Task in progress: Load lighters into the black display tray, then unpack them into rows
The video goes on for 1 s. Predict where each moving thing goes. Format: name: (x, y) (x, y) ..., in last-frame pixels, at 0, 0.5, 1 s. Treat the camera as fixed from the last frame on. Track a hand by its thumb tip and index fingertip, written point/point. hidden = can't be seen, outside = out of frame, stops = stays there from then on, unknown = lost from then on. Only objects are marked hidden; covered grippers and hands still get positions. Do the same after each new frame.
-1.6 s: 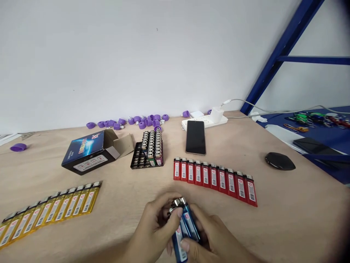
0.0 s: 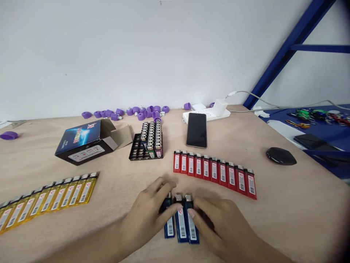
left hand: (178, 202)/(179, 187) (180, 219)/(179, 196) (171, 252)/(182, 185)
right hand: (192, 207)/(195, 221) (191, 223)/(199, 228) (193, 219)/(197, 225)

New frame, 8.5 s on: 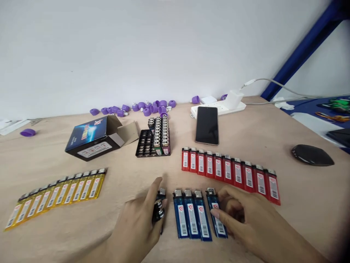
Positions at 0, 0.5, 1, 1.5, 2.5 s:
blue lighter: (217, 214) (214, 219) stops
blue lighter: (162, 205) (166, 215) (167, 213) (167, 212) (167, 202)
blue lighter: (159, 209) (160, 213) (161, 210) (161, 208) (183, 243)
blue lighter: (158, 217) (159, 221) (159, 218) (159, 218) (167, 244)
left hand: (162, 205)/(162, 177) (161, 217)/(172, 184) (166, 209)/(173, 184) (165, 209)/(174, 184) (190, 253)/(200, 216)
right hand: (211, 207)/(216, 210) (207, 210)/(221, 226) (207, 214)/(220, 230) (209, 211)/(220, 227) (214, 258)/(210, 209)

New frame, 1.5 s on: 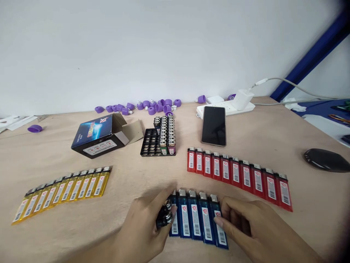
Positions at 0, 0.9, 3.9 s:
blue lighter: (174, 214) (175, 204) (175, 204)
blue lighter: (167, 210) (193, 248) (233, 232)
blue lighter: (165, 219) (176, 249) (163, 220)
left hand: (170, 210)/(180, 185) (202, 260)/(210, 221) (176, 250)/(178, 190)
right hand: (216, 215)/(228, 232) outside/(222, 214) (220, 247)/(200, 200)

